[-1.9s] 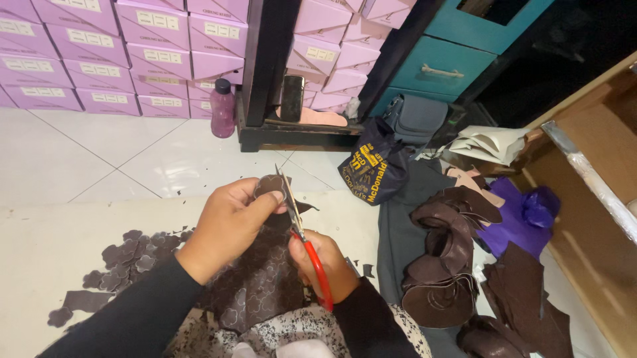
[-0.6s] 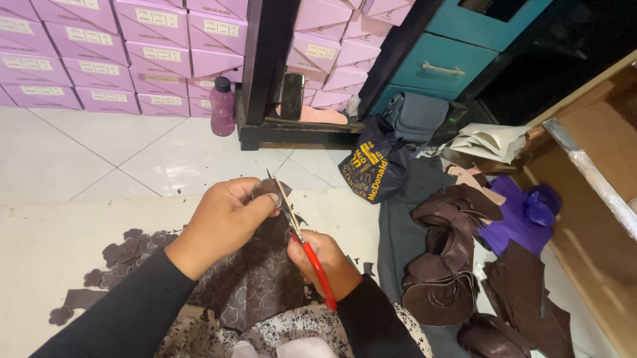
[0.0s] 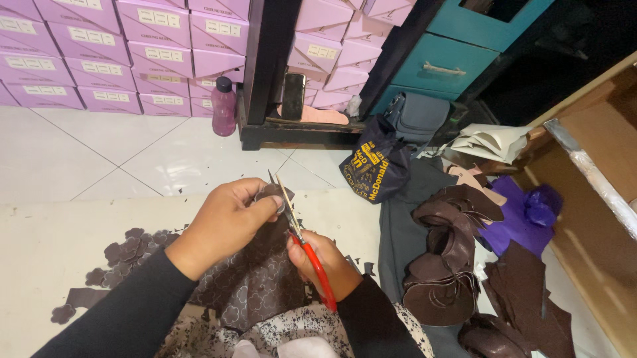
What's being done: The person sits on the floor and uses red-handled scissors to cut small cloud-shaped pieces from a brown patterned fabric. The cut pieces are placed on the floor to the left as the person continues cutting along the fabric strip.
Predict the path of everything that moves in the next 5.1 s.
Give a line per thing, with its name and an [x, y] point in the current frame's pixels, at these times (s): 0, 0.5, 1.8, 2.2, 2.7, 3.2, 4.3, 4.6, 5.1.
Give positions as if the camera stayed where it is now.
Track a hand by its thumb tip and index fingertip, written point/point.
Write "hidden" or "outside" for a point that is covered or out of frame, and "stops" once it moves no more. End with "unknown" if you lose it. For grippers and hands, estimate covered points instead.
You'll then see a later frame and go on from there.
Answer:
small brown cloud-shaped fabric piece: [275, 196] [279, 200] [281, 203] [276, 202] [275, 211] [267, 216] [275, 193] [271, 191] [274, 187]
right hand: [290, 246]/[290, 257] [293, 246]/[292, 256] [294, 241]/[300, 259] [293, 242]/[303, 260] [291, 249]/[297, 261] [291, 251]/[298, 264] [295, 237]/[300, 257] stops

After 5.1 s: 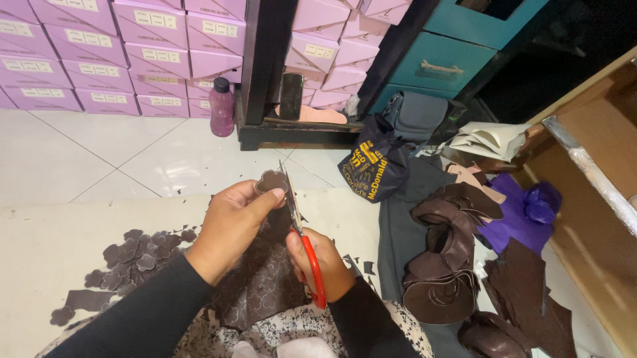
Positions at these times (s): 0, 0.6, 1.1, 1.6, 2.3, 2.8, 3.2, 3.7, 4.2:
small brown cloud-shaped fabric piece: [272, 184] [274, 184] [268, 184] [263, 185] [267, 187] [267, 190] [273, 198] [279, 203] [279, 203]
left hand: [278, 195]/[283, 198] [279, 196]/[283, 200] [273, 194]/[275, 200] [264, 193]/[272, 197] [271, 197]/[278, 201] [269, 191]/[269, 188] [275, 198]/[276, 195] stops

